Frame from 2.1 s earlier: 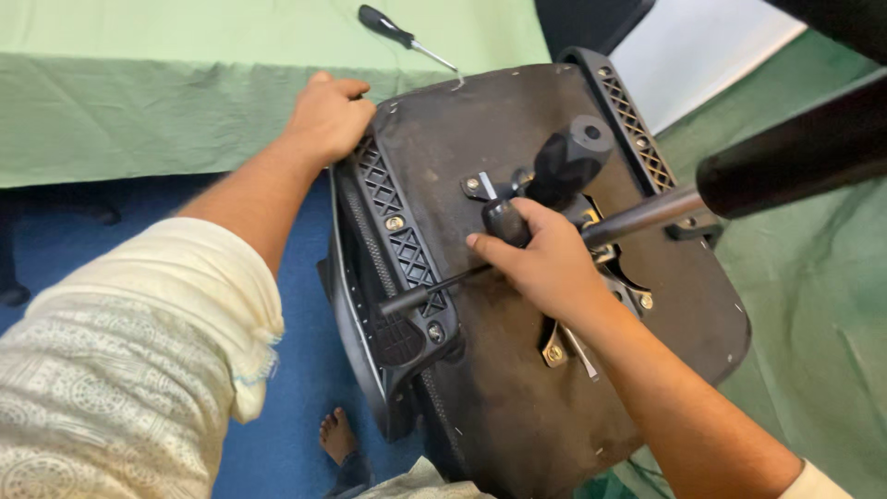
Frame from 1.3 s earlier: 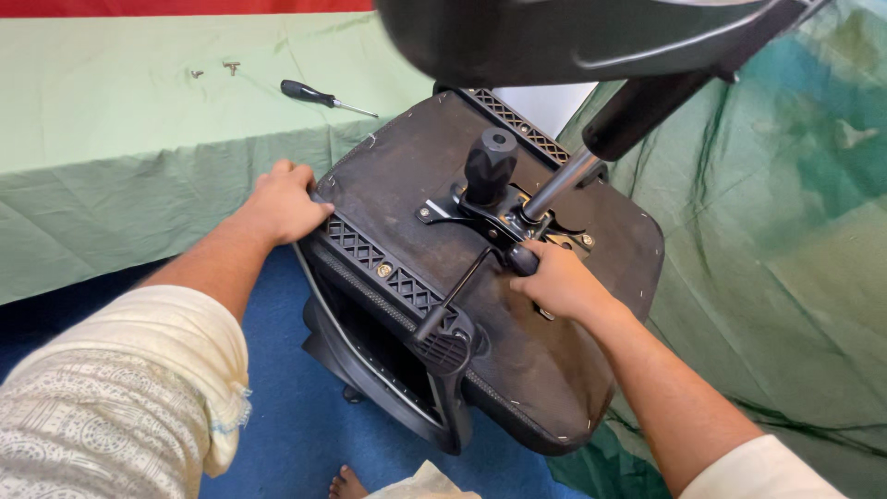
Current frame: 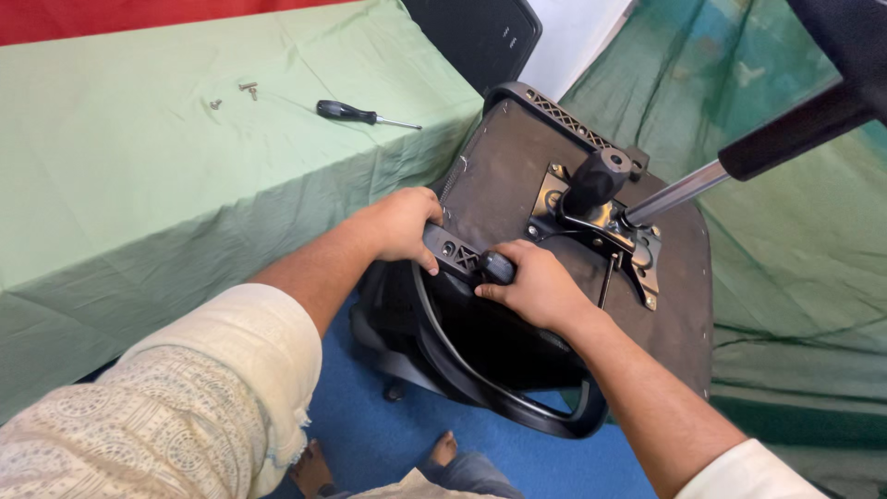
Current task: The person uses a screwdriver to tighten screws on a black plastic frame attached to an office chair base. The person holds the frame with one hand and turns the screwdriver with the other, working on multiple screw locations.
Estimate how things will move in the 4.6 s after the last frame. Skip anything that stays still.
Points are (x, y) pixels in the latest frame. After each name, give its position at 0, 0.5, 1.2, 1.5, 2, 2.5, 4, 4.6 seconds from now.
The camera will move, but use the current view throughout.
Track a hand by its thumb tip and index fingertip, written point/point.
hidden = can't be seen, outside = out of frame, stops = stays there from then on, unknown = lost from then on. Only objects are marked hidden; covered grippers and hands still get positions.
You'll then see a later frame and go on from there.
black-handled screwdriver: (499, 270) (508, 246) (510, 274) (513, 260) (521, 259) (516, 253) (497, 192) (491, 191)
upturned black office chair: (568, 256) (570, 262) (574, 277) stops
small metal screw: hidden hidden hidden (458, 225) (438, 263) (436, 268) (443, 274) (444, 272)
left hand: (431, 273)/(438, 225) (423, 197)/(444, 201) (467, 251)/(479, 185) (458, 237)/(461, 220) (434, 268)/(443, 257) (432, 273)/(441, 266) (441, 273)/(446, 270) (442, 275)/(447, 264)
right hand: (480, 295)/(488, 260) (476, 267)/(497, 245) (466, 232)/(471, 236) (470, 221)/(474, 224) (482, 206)/(497, 214) (479, 195)/(490, 208) (528, 130)/(528, 127) (517, 142)/(529, 127)

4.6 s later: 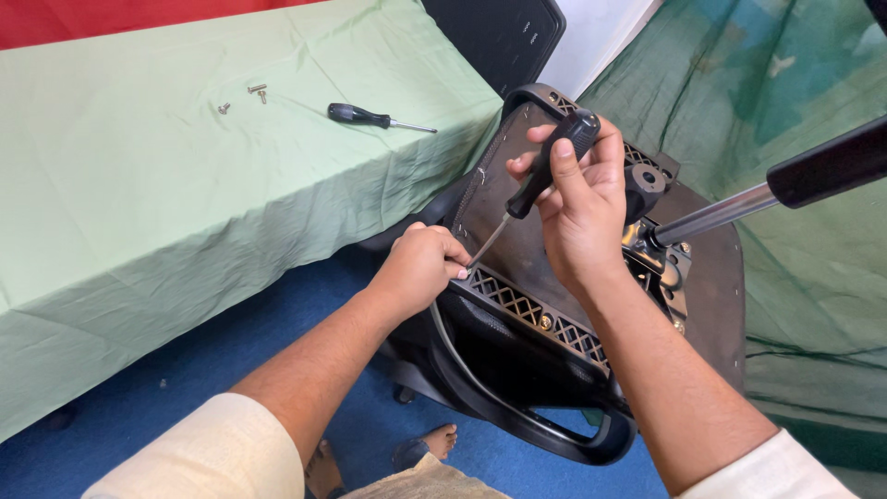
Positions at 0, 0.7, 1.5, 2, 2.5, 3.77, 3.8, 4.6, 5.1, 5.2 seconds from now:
black-handled screwdriver: (531, 190) (526, 194) (526, 196) (526, 205) (535, 215) (536, 220) (539, 223) (527, 209) (532, 213) (526, 210)
right hand: (563, 139)/(572, 123) (530, 168)/(561, 121) (531, 158)/(553, 116) (524, 177)/(553, 129) (552, 184)/(554, 143) (544, 171)/(555, 136) (547, 169)/(555, 124) (536, 174)/(540, 130) (545, 188)/(542, 117) (535, 193)/(542, 146)

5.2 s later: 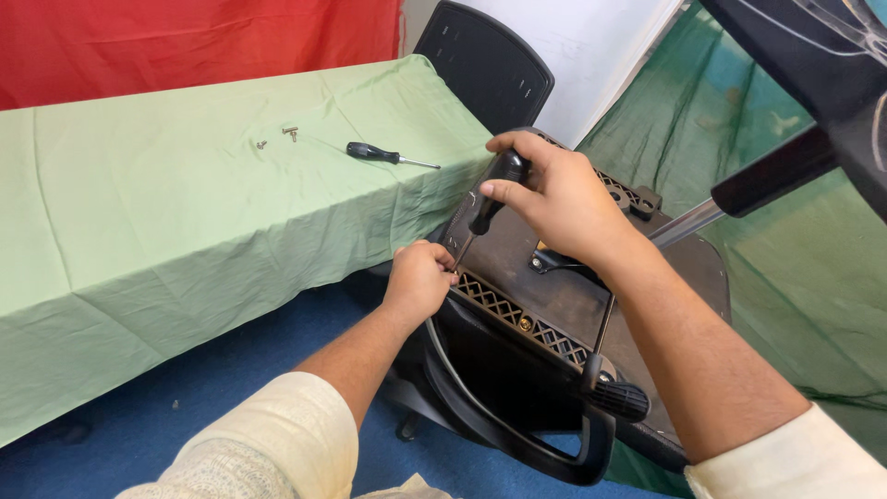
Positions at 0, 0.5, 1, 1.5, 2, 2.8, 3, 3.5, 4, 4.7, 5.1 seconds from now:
left hand: (455, 281)/(452, 268) (448, 277)/(455, 268) (458, 287)/(453, 268) (454, 282)/(453, 270) (454, 278)/(453, 267) (452, 275)/(457, 266) (451, 274)/(459, 264) (498, 251)/(482, 225) (487, 241)/(494, 220) (486, 214)/(495, 206) (491, 224)/(501, 213)
right hand: (491, 194)/(499, 159) (497, 154)/(502, 114) (494, 164)/(487, 138) (497, 175)/(485, 144) (477, 164)/(491, 159) (477, 165)/(485, 118) (483, 194)/(495, 158) (477, 163)/(512, 170) (495, 204)/(505, 158) (484, 196)/(487, 145) (488, 202)/(510, 168)

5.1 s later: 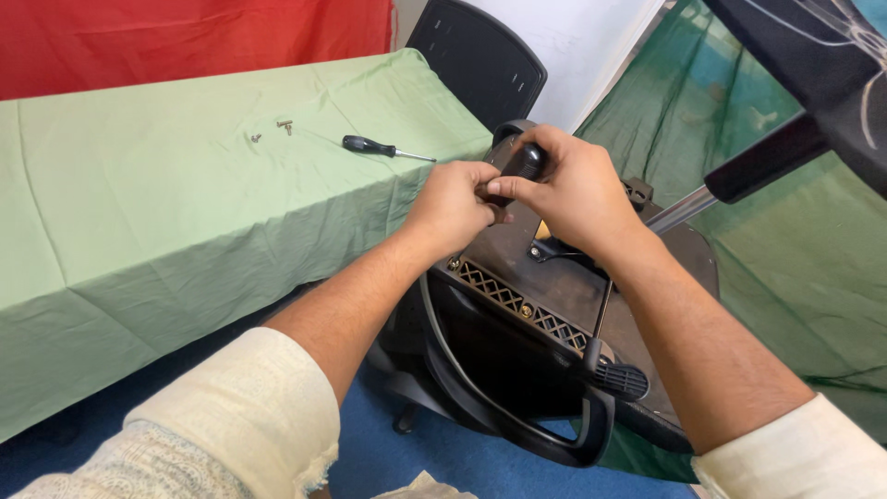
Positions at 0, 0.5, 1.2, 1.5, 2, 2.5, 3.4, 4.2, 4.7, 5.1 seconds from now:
black-handled screwdriver: (504, 187) (500, 195) (495, 184) (498, 182) (500, 183) (493, 188) stops
left hand: (495, 212)/(505, 200) (506, 226)/(488, 203) (505, 220)/(492, 193) (493, 210)/(496, 191) (502, 205)/(497, 183) (500, 213)/(483, 189) (499, 216)/(478, 198) (502, 220)/(482, 196) (481, 202)/(485, 183) (496, 208)/(487, 190)
right hand: (495, 189)/(516, 154) (490, 176)/(504, 157) (493, 178)/(510, 138) (496, 165)/(497, 124) (490, 162)/(513, 159) (486, 172)/(503, 147) (481, 165)/(495, 135) (484, 171)/(490, 139) (485, 174)/(480, 138) (474, 166)/(499, 157)

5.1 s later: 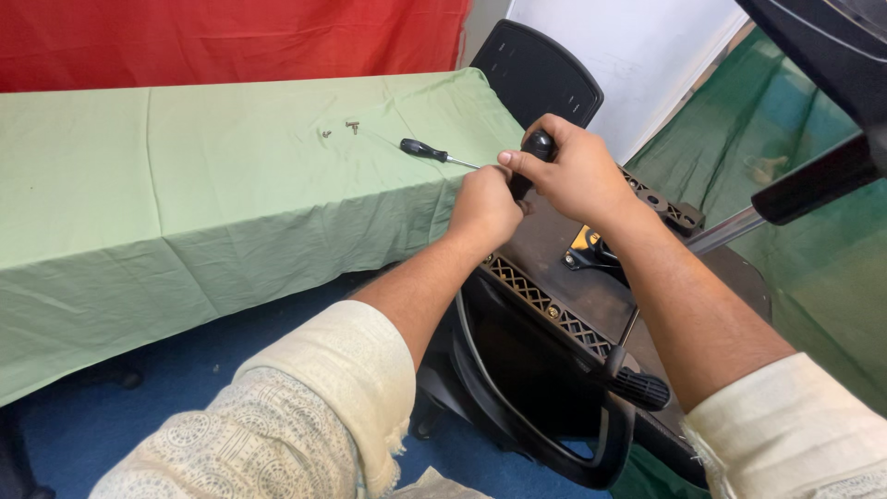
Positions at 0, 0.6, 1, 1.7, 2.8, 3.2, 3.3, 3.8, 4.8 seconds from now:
right hand: (505, 161)/(531, 156) (507, 159)/(510, 134) (511, 160)/(500, 126) (516, 163)/(503, 115) (509, 159)/(523, 136) (525, 163)/(528, 130) (519, 159)/(537, 136) (520, 181)/(519, 147) (515, 155)/(544, 159)

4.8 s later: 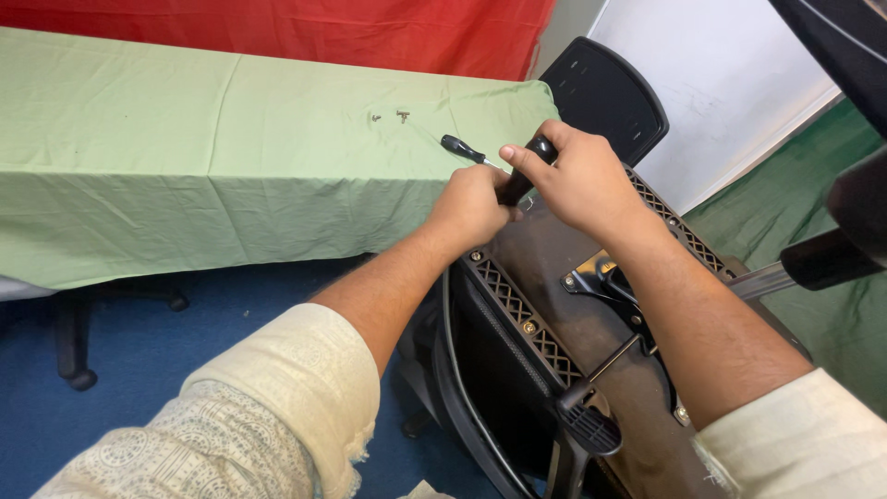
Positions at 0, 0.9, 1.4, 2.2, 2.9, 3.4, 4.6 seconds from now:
left hand: (516, 217)/(511, 193) (506, 208)/(510, 191) (525, 216)/(515, 185) (515, 206)/(520, 192) (514, 206)/(515, 178) (532, 213)/(519, 195) (510, 200)/(509, 186)
right hand: (509, 157)/(544, 167) (522, 174)/(514, 125) (502, 166)/(545, 158) (507, 176)/(537, 142) (506, 161)/(537, 155) (511, 163)/(542, 166) (521, 169)/(516, 117)

